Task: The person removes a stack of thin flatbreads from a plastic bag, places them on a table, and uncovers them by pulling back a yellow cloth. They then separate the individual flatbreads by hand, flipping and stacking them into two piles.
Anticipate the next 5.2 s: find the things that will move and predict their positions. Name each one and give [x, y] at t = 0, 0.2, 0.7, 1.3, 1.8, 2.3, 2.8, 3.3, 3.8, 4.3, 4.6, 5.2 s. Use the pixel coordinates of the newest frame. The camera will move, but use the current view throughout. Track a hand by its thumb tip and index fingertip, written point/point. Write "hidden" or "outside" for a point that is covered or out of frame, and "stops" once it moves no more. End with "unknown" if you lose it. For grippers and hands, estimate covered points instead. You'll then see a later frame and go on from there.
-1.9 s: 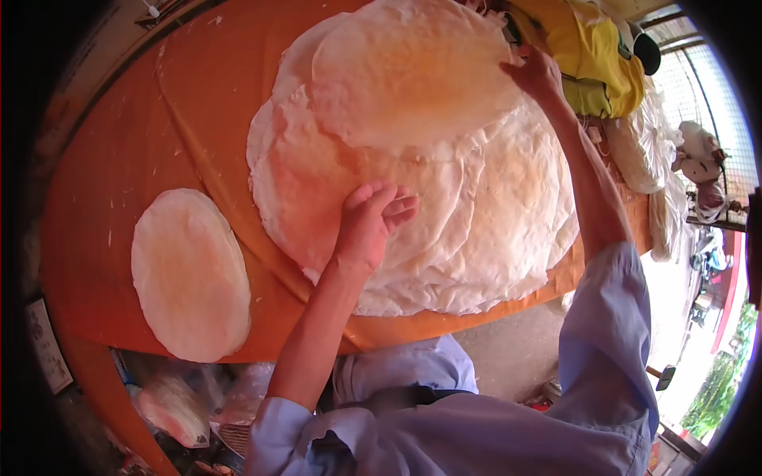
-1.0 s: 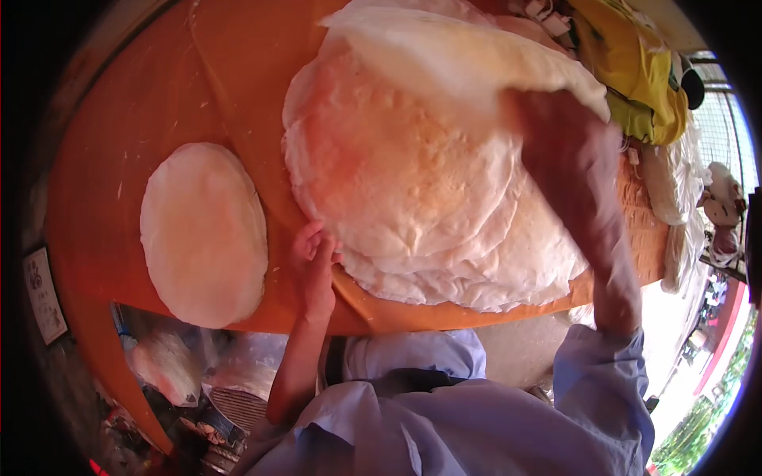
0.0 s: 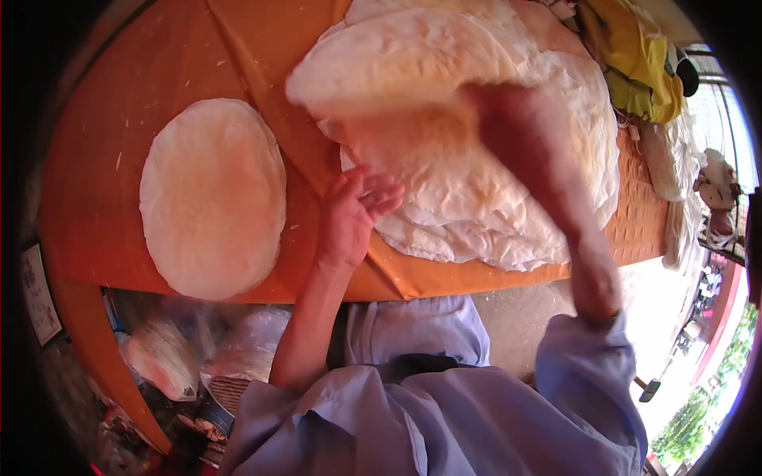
bunch of thin white flatbreads: [411, 65] [464, 40] [450, 105] [576, 69] [607, 92] [556, 144] [613, 130] [519, 136] [611, 108] [497, 112] [487, 105] [488, 121]
left hand: [359, 177]/[376, 170] [379, 203]/[384, 195] [399, 206]/[400, 195] [407, 220]/[412, 212] [499, 209]/[502, 206] [520, 212]/[529, 208] [442, 217]/[443, 211] [468, 208]/[477, 206] [433, 204]/[438, 207] [442, 189]/[450, 185] [432, 177]/[445, 174] [433, 167]/[424, 140]
right hand: [499, 116]/[478, 108] [578, 118]/[535, 75] [480, 191]/[477, 184] [594, 120]/[586, 101] [648, 107]/[644, 97] [541, 231]/[550, 201] [660, 198]/[658, 172] [498, 236]/[515, 196] [657, 141]/[654, 132] [482, 174]/[483, 163] [488, 185]/[490, 174] [584, 159]/[585, 157]

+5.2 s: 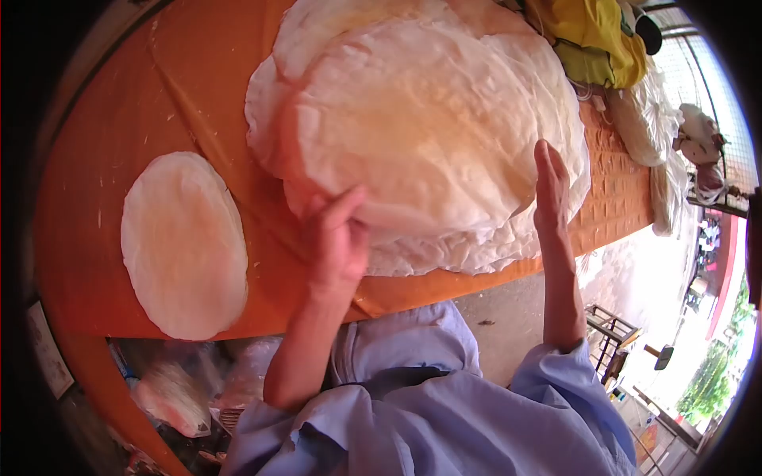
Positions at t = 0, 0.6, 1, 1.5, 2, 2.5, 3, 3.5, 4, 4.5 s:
bunch of thin white flatbreads: [417, 129] [379, 126] [384, 133] [372, 133] [343, 166] [134, 220] [174, 253] [181, 246] stops
bunch of thin white flatbreads: hidden hidden hidden hidden hidden hidden [326, 166] [359, 142] [450, 130] [468, 142]
left hand: [357, 192]/[347, 166] [316, 199]/[304, 176] [316, 201]/[304, 178] [276, 181]/[275, 158] [258, 232]/[249, 203] [72, 291]/[72, 266] [152, 334]/[149, 328] [150, 353]/[143, 350] [371, 257]/[369, 245] [430, 223]/[429, 220]
right hand: [532, 145]/[538, 142] [471, 150]/[510, 125] [481, 141]/[493, 154] [492, 140]/[497, 136] [444, 166]/[432, 156] [179, 150]/[175, 117] [213, 224]/[228, 199] [442, 196]/[439, 168] [557, 122]/[544, 122] [557, 162]/[553, 163]

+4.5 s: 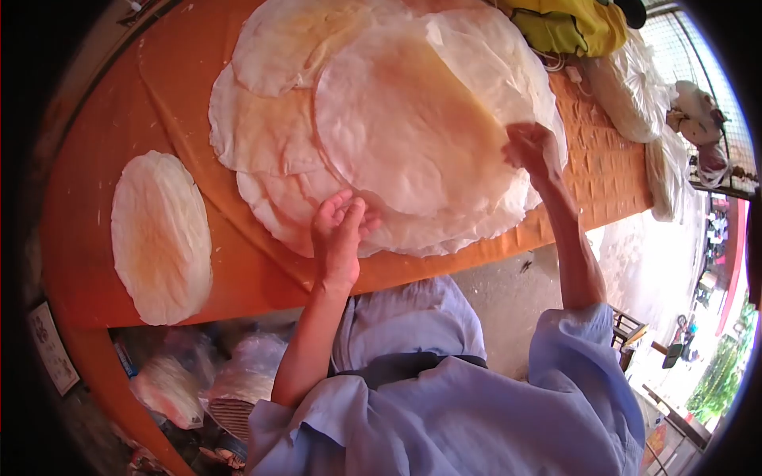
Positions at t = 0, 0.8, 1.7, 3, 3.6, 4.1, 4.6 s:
bunch of thin white flatbreads: [411, 119] [424, 114] [434, 107] outside [301, 17] outside [337, 94]
thin round white flatbread: [304, 38] [304, 38] [304, 38] [318, 33] [347, 68] [375, 105] hidden
left hand: [356, 199]/[359, 197] [385, 184]/[385, 176] [379, 166]/[391, 148] [275, 59]/[271, 63] [382, 182]/[387, 186] [374, 149]/[374, 141] [301, 188]/[318, 176]
right hand: [509, 128]/[507, 131] [498, 140]/[503, 138] [411, 189]/[418, 156] outside outside outside [394, 148]/[393, 146]

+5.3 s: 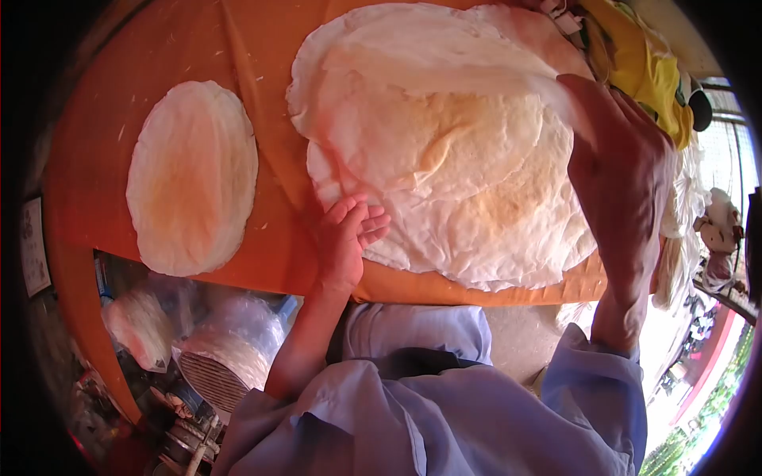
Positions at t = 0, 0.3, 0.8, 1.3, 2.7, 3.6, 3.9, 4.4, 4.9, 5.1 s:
bunch of thin white flatbreads: [446, 77] [436, 80] [431, 91] [437, 85] [391, 73] [431, 62] [430, 75] [438, 77] [479, 107] [489, 146]
left hand: [360, 204]/[366, 197] [367, 188]/[370, 186] [396, 181]/[403, 183] [366, 157]/[388, 165] [364, 152]/[371, 156] [382, 159]/[386, 158] [394, 152]/[396, 154] [390, 146]/[398, 143] [405, 236]/[408, 235] [432, 255]/[437, 257]
right hand: [587, 125]/[558, 96] [484, 145]/[479, 145] [443, 171]/[441, 158] [449, 158]/[444, 152] [395, 140]/[394, 133] [463, 128]/[452, 122] [452, 138]/[446, 123] [446, 134]/[435, 116] [501, 194]/[494, 189] [521, 237]/[517, 228]

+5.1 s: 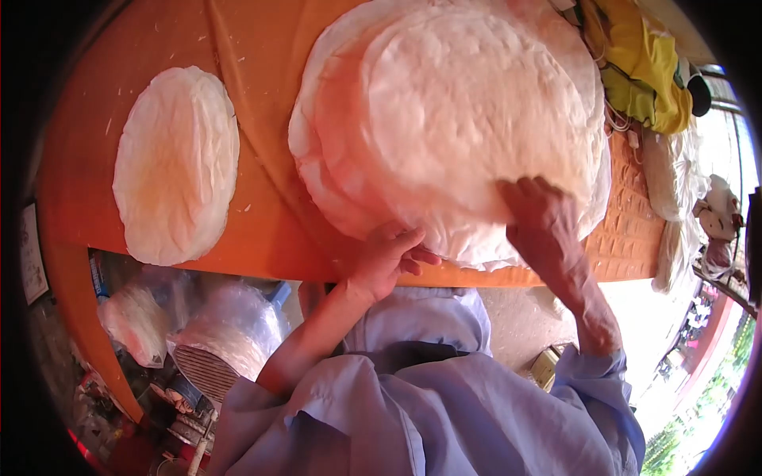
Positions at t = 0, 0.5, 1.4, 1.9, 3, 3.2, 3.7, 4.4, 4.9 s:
bunch of thin white flatbreads: [479, 113] [483, 127] [443, 167] [416, 166] [355, 181] [148, 145] [166, 172] [177, 159] [177, 159]
left hand: [421, 231]/[426, 234] [415, 231]/[433, 225] [342, 205]/[344, 178] [298, 190]/[326, 166] [227, 190]/[235, 164] [102, 226]/[102, 205] [116, 243]/[120, 235] [117, 230]/[130, 218] [200, 218]/[204, 197]
right hand: [517, 210]/[512, 200] [510, 226]/[501, 208] [551, 223]/[529, 208] [522, 254]/[466, 240] [439, 99]/[472, 6] [103, 92]/[123, 44] [189, 143]/[211, 100] [208, 128]/[235, 89] [470, 206]/[470, 164]

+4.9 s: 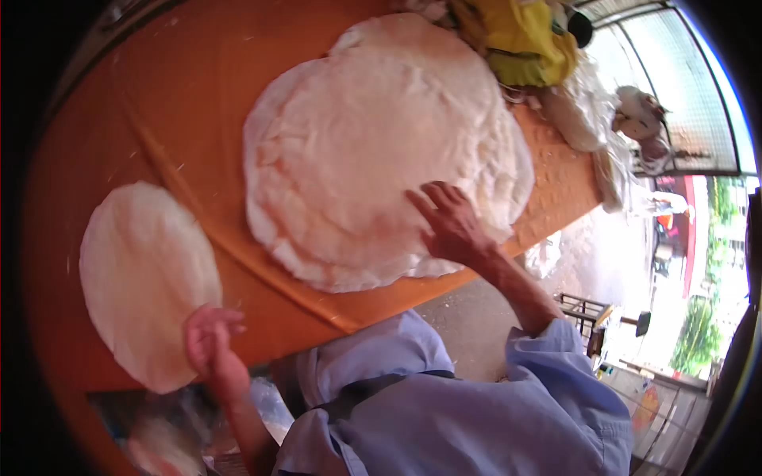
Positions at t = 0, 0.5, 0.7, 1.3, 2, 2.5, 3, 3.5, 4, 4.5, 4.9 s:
bunch of thin white flatbreads: [369, 155] [384, 143] [408, 87] [486, 38] [356, 149] [355, 179] [358, 174] [363, 171] [363, 113] [381, 112] [481, 20]
left hand: [216, 323]/[209, 305] [347, 218]/[357, 211] [344, 201]/[351, 191] [365, 183]/[369, 177] [317, 254]/[319, 246] [336, 253]/[336, 237] [341, 251]/[338, 236] [340, 249]/[340, 238] [326, 212]/[347, 196] [304, 238]/[300, 233] [311, 197]/[302, 202]
right hand: [425, 226]/[412, 193] [437, 181]/[442, 180] [505, 107]/[510, 102] [569, 8]/[568, 9] [421, 218]/[424, 215] [424, 242]/[412, 223] [442, 133]/[451, 139] [446, 134]/[457, 104] [449, 110]/[441, 105] [429, 122]/[432, 121] [500, 11]/[500, 3]

